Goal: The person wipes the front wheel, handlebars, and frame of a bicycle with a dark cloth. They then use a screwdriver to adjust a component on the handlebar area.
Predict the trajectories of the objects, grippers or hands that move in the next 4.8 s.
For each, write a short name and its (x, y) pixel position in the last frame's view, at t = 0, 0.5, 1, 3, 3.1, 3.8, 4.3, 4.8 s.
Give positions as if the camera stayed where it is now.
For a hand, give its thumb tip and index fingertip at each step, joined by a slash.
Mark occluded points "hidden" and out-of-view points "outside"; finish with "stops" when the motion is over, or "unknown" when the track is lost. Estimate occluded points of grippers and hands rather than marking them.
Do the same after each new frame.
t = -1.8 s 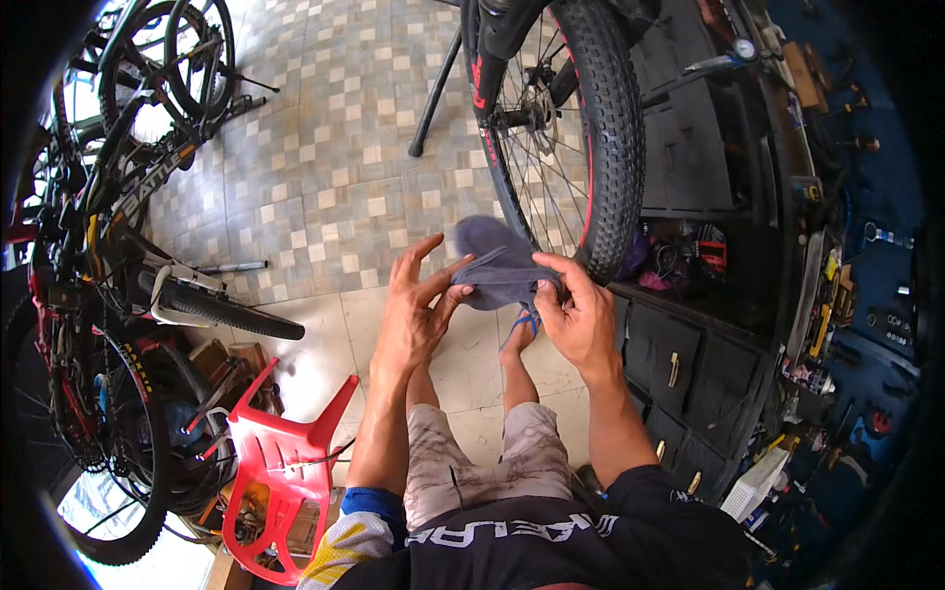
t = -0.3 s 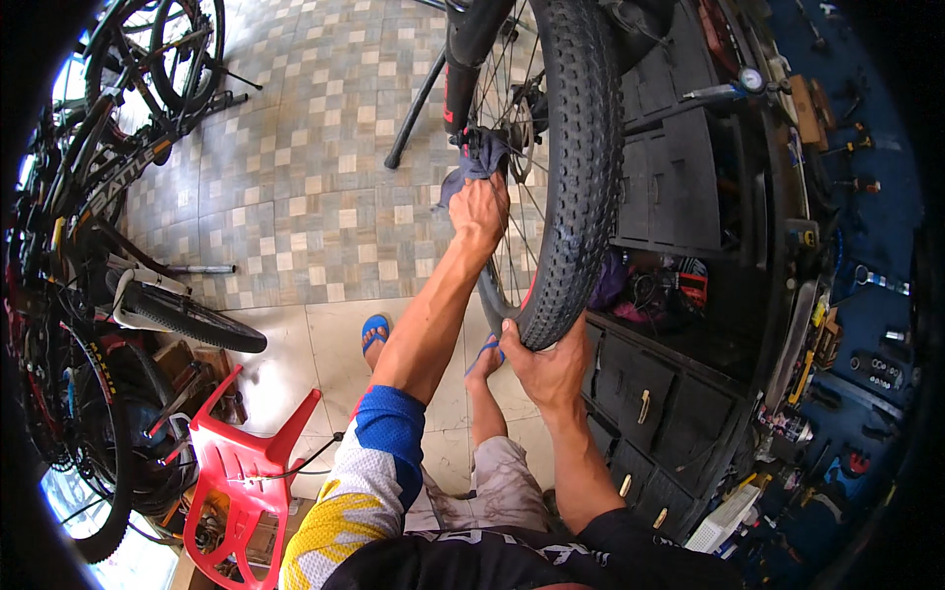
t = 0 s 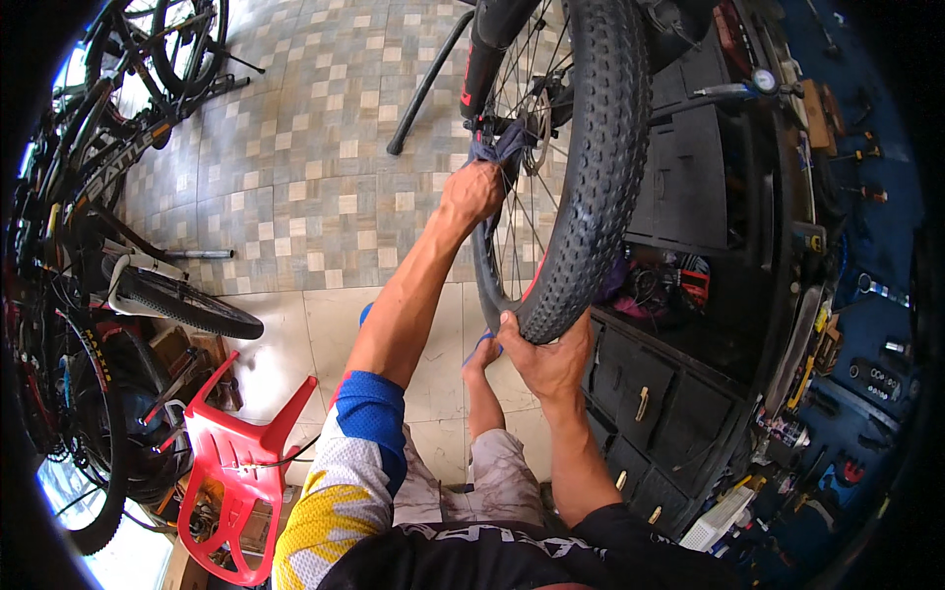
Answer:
dark grey cloth: (502, 147) (461, 197) (476, 215) (467, 228) (465, 229) (450, 170) (462, 173) (463, 165)
black and red mountain bike: (554, 118) (535, 112) (540, 101) (507, 108) stops
left hand: (495, 176)/(494, 178) (461, 207)/(465, 187) (484, 219)/(489, 196) (404, 243)/(401, 230) (404, 233)/(401, 224) (414, 177)/(409, 176) (421, 185)/(416, 194) (440, 142)/(436, 124)
right hand: (505, 319)/(548, 289) (512, 307)/(553, 274) (549, 312)/(623, 274) (506, 234)/(512, 226) (507, 226)/(511, 219) (513, 142)/(517, 139) (523, 127)/(529, 127) (514, 130)/(514, 126)

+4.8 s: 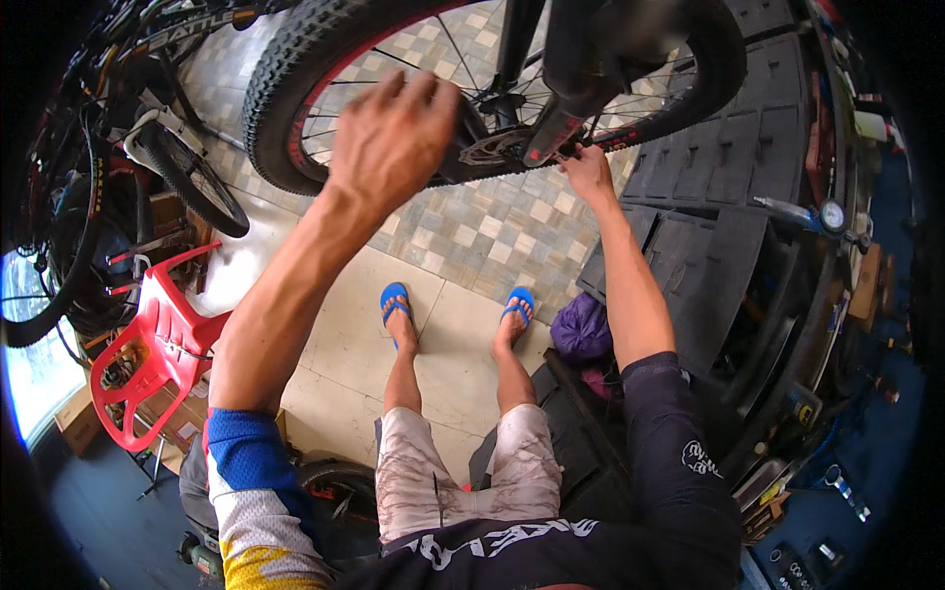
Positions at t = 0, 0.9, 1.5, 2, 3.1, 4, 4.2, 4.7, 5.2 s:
dark grey cloth: (475, 159) (453, 169) (441, 165) (467, 167) (448, 166) (501, 223) (490, 296) (568, 207) (572, 168)
black and red mountain bike: (532, 111) (522, 113) (530, 115) (522, 107) (555, 115) (538, 109) (538, 109) (525, 79) (531, 72)
left hand: (435, 117)/(440, 98) (386, 188)/(401, 171) (363, 157)/(367, 150) (422, 167)/(429, 144) (350, 168)/(363, 140) (438, 257)/(435, 257) (447, 262)/(441, 261) (348, 118)/(282, 83) (388, 91)/(327, 85)
right hand: (556, 153)/(559, 150) (571, 142)/(570, 138) (578, 146)/(577, 140) (593, 144)/(593, 140) (582, 138)/(585, 131) (565, 220)/(561, 226) (518, 291)/(516, 304) (559, 210)/(569, 167) (547, 178)/(552, 181)

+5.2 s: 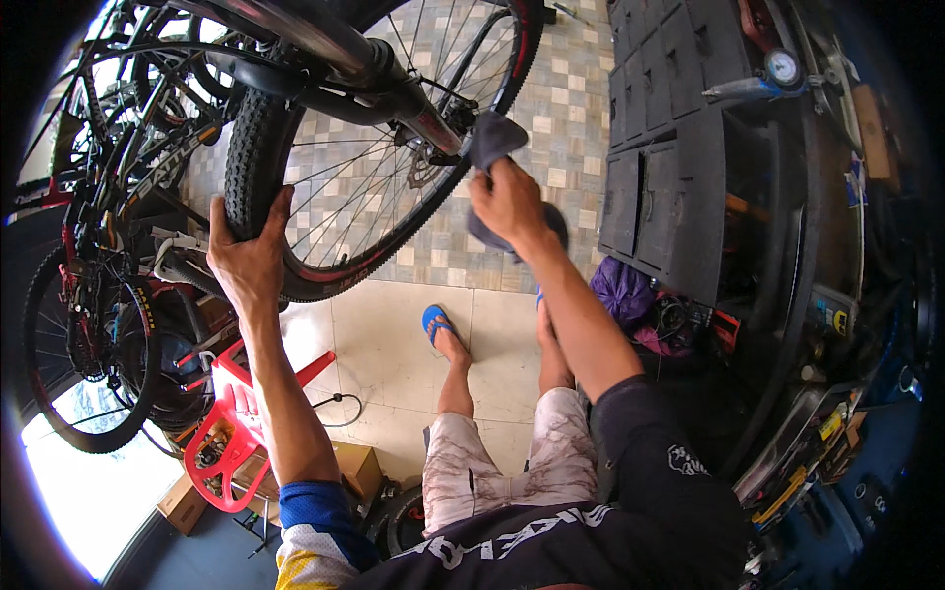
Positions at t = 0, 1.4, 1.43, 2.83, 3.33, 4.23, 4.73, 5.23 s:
dark grey cloth: (498, 155) (480, 165) (480, 165) (524, 154) (466, 117) (461, 168) (475, 123) (481, 115)
black and red mountain bike: (391, 106) (367, 117) (368, 117) (367, 106) (361, 109) (368, 107) (364, 105) (359, 78)
left hand: (285, 189)/(252, 201) (259, 177)/(227, 168) (258, 178)/(226, 168) (287, 140)/(243, 129) (281, 133)/(249, 115) (283, 144)/(257, 128) (296, 138)/(265, 127) (309, 134)/(265, 126)
right hand: (476, 175)/(487, 175) (479, 149)/(475, 131) (479, 148)/(475, 130) (462, 156)/(472, 152) (485, 150)/(480, 150) (454, 123)/(472, 124) (473, 136)/(475, 108) (482, 87)/(478, 79)

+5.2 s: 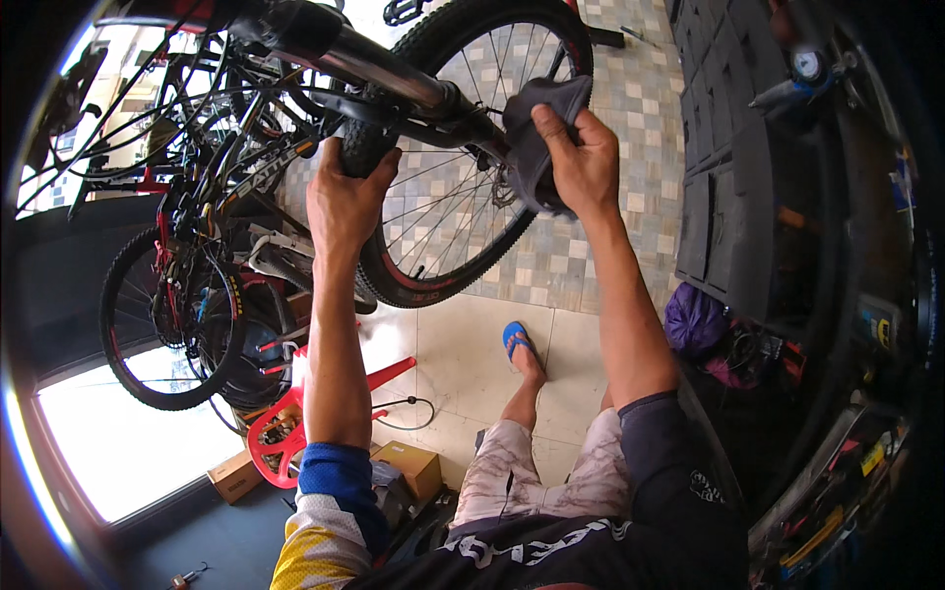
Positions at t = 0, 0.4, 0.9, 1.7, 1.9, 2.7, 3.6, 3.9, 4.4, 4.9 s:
dark grey cloth: (534, 140) (459, 108) (554, 147) (504, 135) (517, 112) (512, 112) (492, 114) (495, 169) (505, 240) (654, 218)
black and red mountain bike: (436, 111) (400, 86) (408, 97) hidden hidden hidden (340, 74) (358, 81) (281, 72) (318, 41)
left hand: (395, 156)/(359, 147) (397, 167)/(360, 162) (387, 181)/(357, 167) unknown
right hand: (531, 117)/(530, 109) (447, 138)/(451, 120) (534, 106)/(540, 87) (451, 129)/(428, 111) (465, 127)/(447, 121) (450, 106)/(433, 106) (484, 151)/(489, 123) (487, 186)/(490, 150) (480, 159)/(469, 131) (643, 150)/(654, 141)

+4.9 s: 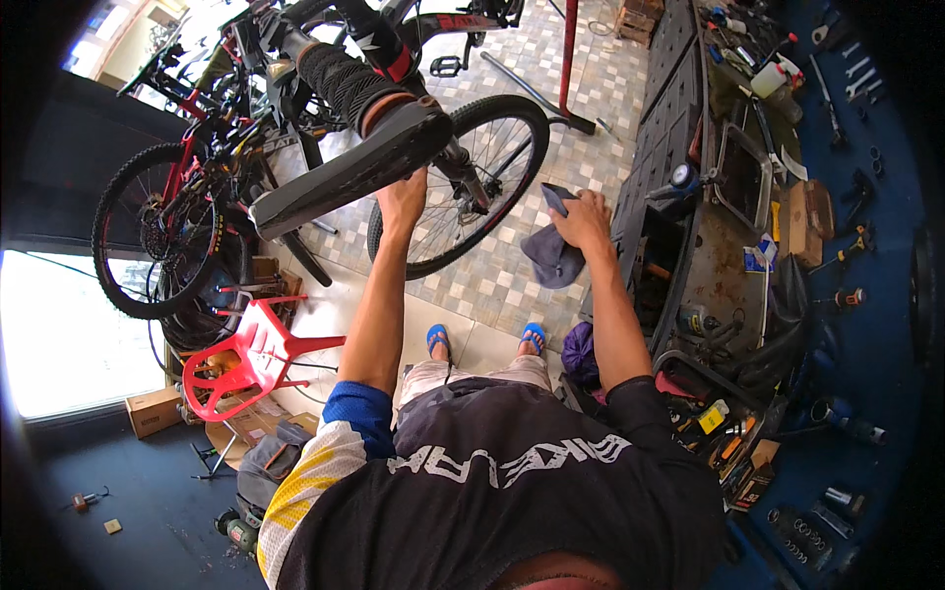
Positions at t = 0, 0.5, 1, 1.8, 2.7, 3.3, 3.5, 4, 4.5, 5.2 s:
dark grey cloth: (552, 248) (514, 180) (466, 182) (463, 179) (442, 180) (439, 184) (441, 167) (488, 170) hidden hidden
black and red mountain bike: (428, 111) (418, 105) (420, 80) (457, 79) (424, 78) (406, 73) (426, 73) (439, 72) (436, 74) (440, 81)
left hand: (419, 159)/(409, 147) (392, 184)/(398, 178) (377, 128)/(387, 122) (446, 144)/(470, 143) (433, 132)/(457, 121) (425, 150)/(454, 139) (442, 147)/(463, 132) (467, 127)/(482, 120) (471, 113)/(486, 108) (480, 108)/(495, 101)
right hand: (555, 209)/(565, 206) (523, 166)/(533, 160) (471, 137)/(483, 137) (473, 168)/(478, 151) (462, 142)/(480, 131) (482, 142)/(493, 130) (460, 133)/(477, 127) (481, 183)/(506, 164) (525, 196)/(531, 190) (548, 174)/(556, 167)

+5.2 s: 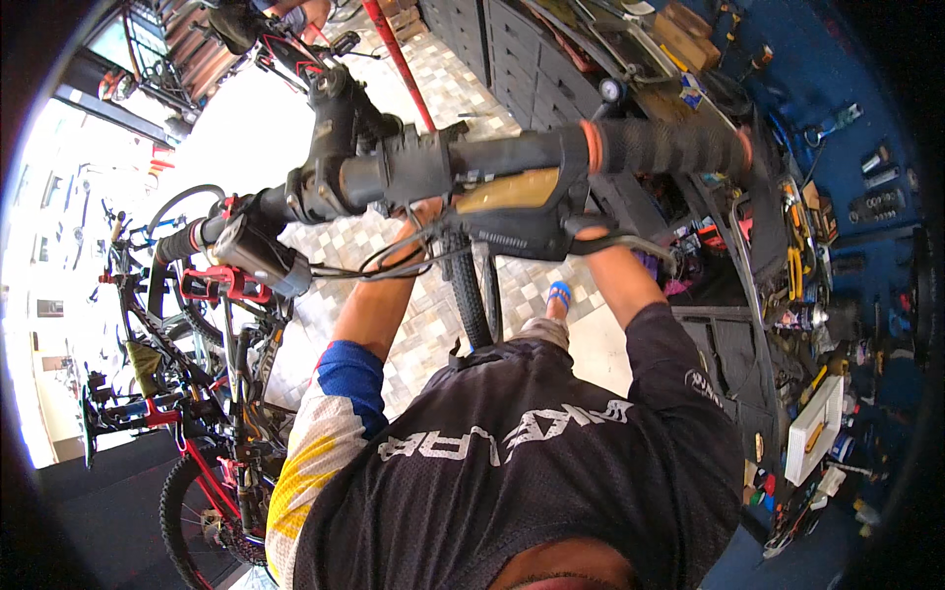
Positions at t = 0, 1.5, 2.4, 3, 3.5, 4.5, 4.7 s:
dark grey cloth: hidden (595, 243) (557, 334) (555, 327) (519, 254) (469, 300) (480, 306)
black and red mountain bike: (406, 177) (403, 170) (418, 174) (429, 171) (435, 157) (435, 172) (435, 172)
left hand: (448, 174)/(449, 158) (426, 190)/(424, 170) (410, 194)/(407, 186) (431, 197)/(440, 199) (443, 216)/(452, 199) (450, 258)/(445, 257) (457, 247)/(454, 245)
right hand: (525, 179)/(522, 169) (590, 210)/(600, 203) (558, 311)/(553, 303) (540, 306)/(543, 283) (495, 227)/(487, 203) (478, 256)/(492, 267) (484, 292)/(495, 298)

